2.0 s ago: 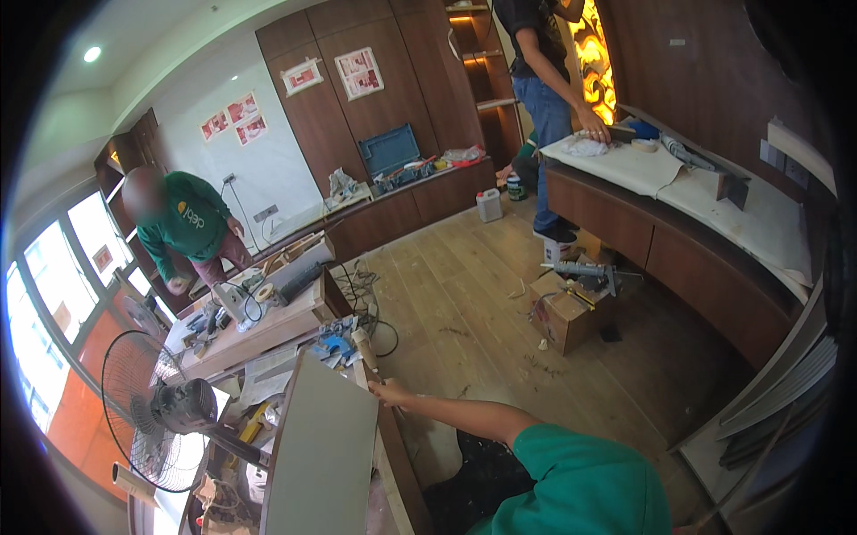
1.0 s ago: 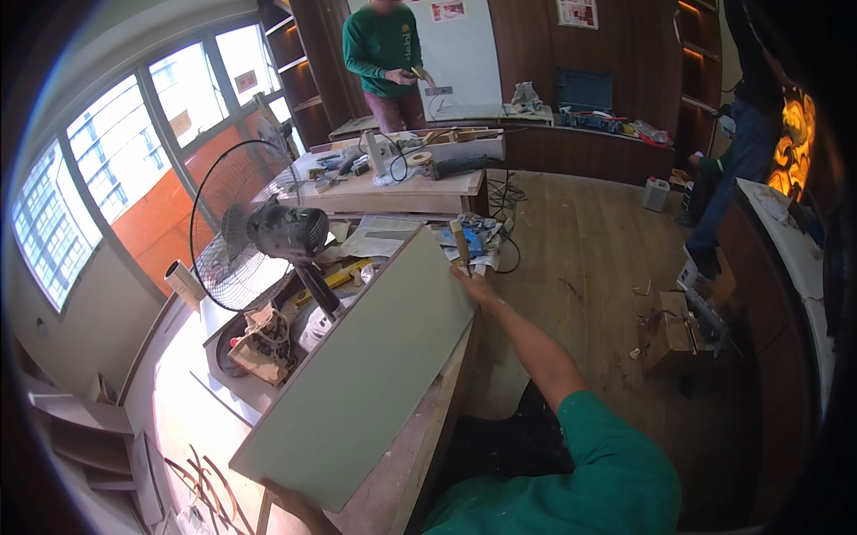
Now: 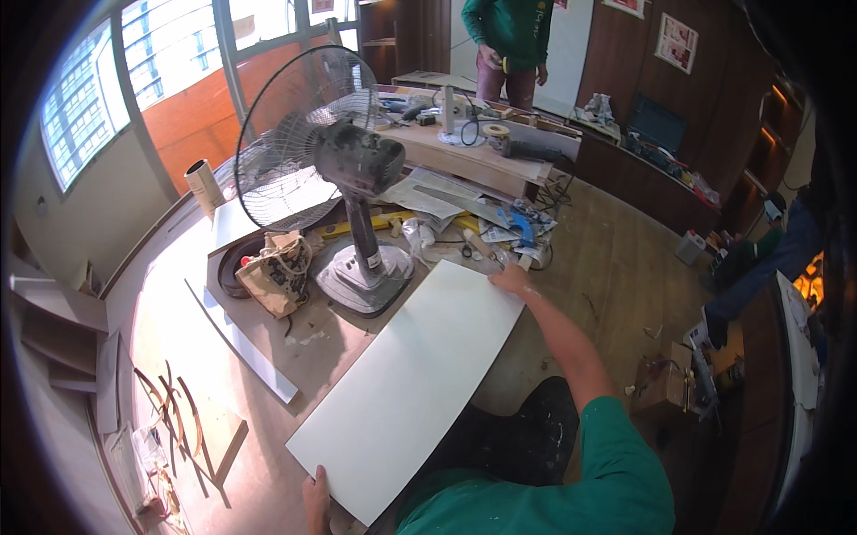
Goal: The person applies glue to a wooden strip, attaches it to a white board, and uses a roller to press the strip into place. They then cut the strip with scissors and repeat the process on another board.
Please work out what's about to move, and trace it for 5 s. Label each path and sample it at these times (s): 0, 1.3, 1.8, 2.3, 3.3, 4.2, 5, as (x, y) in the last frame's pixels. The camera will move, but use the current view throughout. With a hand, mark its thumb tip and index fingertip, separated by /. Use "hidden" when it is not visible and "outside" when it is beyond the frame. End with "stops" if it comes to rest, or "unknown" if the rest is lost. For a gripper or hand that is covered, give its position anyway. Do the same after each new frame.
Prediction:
white rectangular board: (408, 384) (415, 379) (410, 369) (411, 366) (420, 354) (429, 346) (430, 348)
metal file with wooden handle: (493, 258) (491, 415) (556, 359) (536, 333) stops
left hand: (319, 467)/(328, 474) (516, 425)/(506, 417) (503, 327)/(483, 298) (521, 266)/(495, 248) (534, 270)/(514, 286) (532, 270)/(521, 276) (539, 267)/(527, 271)
right hand: (489, 276)/(503, 279) (539, 418)/(550, 381) (561, 390)/(558, 391) (545, 345)/(540, 348) (546, 334)/(542, 346) (547, 335)/(548, 347) (544, 334)/(539, 345)

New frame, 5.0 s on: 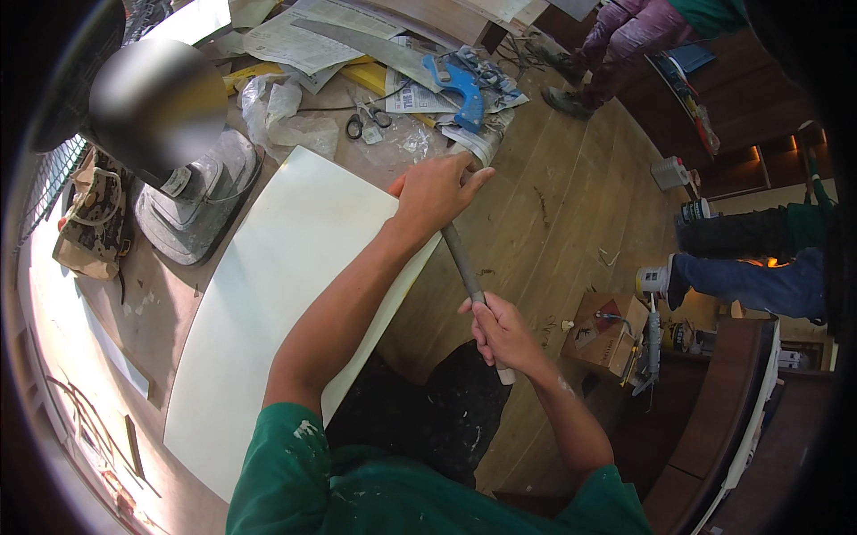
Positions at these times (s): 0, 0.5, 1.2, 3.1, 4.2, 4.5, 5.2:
metal file with wooden handle: (473, 290) (468, 290) (467, 280) stops
left hand: (492, 176)/(470, 173) (485, 183)/(449, 198) (426, 183)/(389, 182) (451, 220)/(388, 157) (441, 195)/(392, 138) (440, 201)/(398, 162) (419, 178)/(392, 149)
right hand: (476, 304)/(465, 316) (469, 298)/(471, 320) (472, 295)/(476, 316) (468, 296)/(472, 319) (470, 298)/(475, 320) (468, 296)/(471, 319) (466, 288)/(469, 312)

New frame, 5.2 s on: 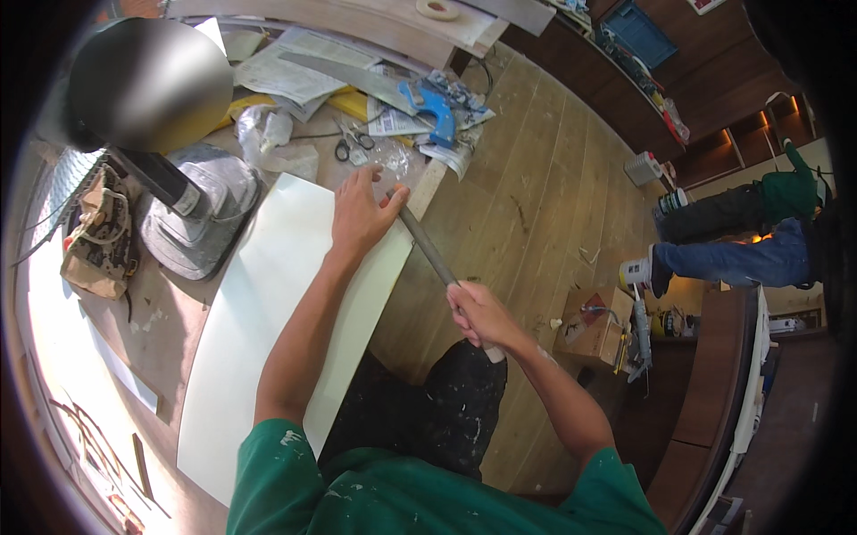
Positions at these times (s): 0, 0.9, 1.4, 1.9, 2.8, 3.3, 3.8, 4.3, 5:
white rectangular board: (284, 328) (290, 324) (285, 321) (283, 320) (289, 311) (287, 316) (290, 321) (289, 323) (279, 331)
metal file with wooden handle: (447, 278) (436, 309) (415, 308) (449, 276) (450, 276) (444, 275) (441, 293) (441, 303) (423, 306)
left hand: (403, 192)/(377, 169) (415, 200)/(389, 185) (405, 185)/(385, 160) (438, 206)/(395, 168) (429, 209)/(396, 160) (420, 206)/(385, 158) (416, 213)/(382, 170) (417, 232)/(381, 182) (398, 235)/(361, 182)
right hand: (452, 285)/(457, 308) (414, 324)/(425, 331) (392, 329)/(401, 337) (452, 282)/(451, 303) (451, 285)/(454, 306) (445, 282)/(450, 303) (444, 305)/(448, 325) (444, 314)/(450, 335) (425, 315)/(431, 336)

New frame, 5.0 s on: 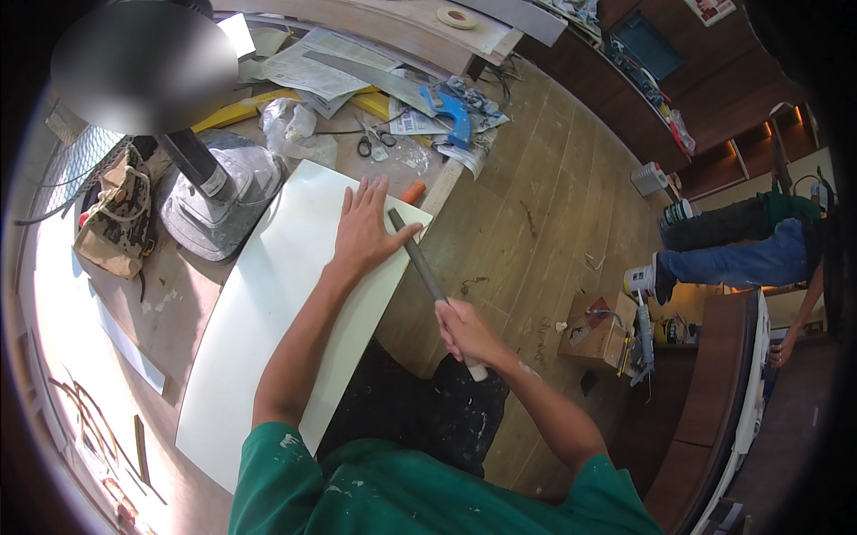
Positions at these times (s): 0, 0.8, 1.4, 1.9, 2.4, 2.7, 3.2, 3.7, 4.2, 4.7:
metal file with wooden handle: (437, 294) (510, 284) (498, 322) (479, 297) (478, 316) (471, 319) (475, 316) (451, 289) stops
left hand: (414, 226)/(381, 175) (358, 198)/(346, 181) (421, 232)/(414, 231) (421, 229)/(417, 220) (420, 228)/(410, 224) (415, 229)/(408, 229) (394, 235)/(396, 231) (428, 221)/(377, 169) (416, 215)/(378, 168) (415, 221)/(374, 174)
right hand: (438, 303)/(443, 325) (511, 294)/(506, 315) (495, 332)/(488, 350) (477, 311)/(472, 329) (476, 328)/(472, 347) (469, 332)/(466, 350) (475, 324)/(471, 345) (451, 293)/(455, 314) (453, 300)/(458, 321) (450, 302)/(457, 323)

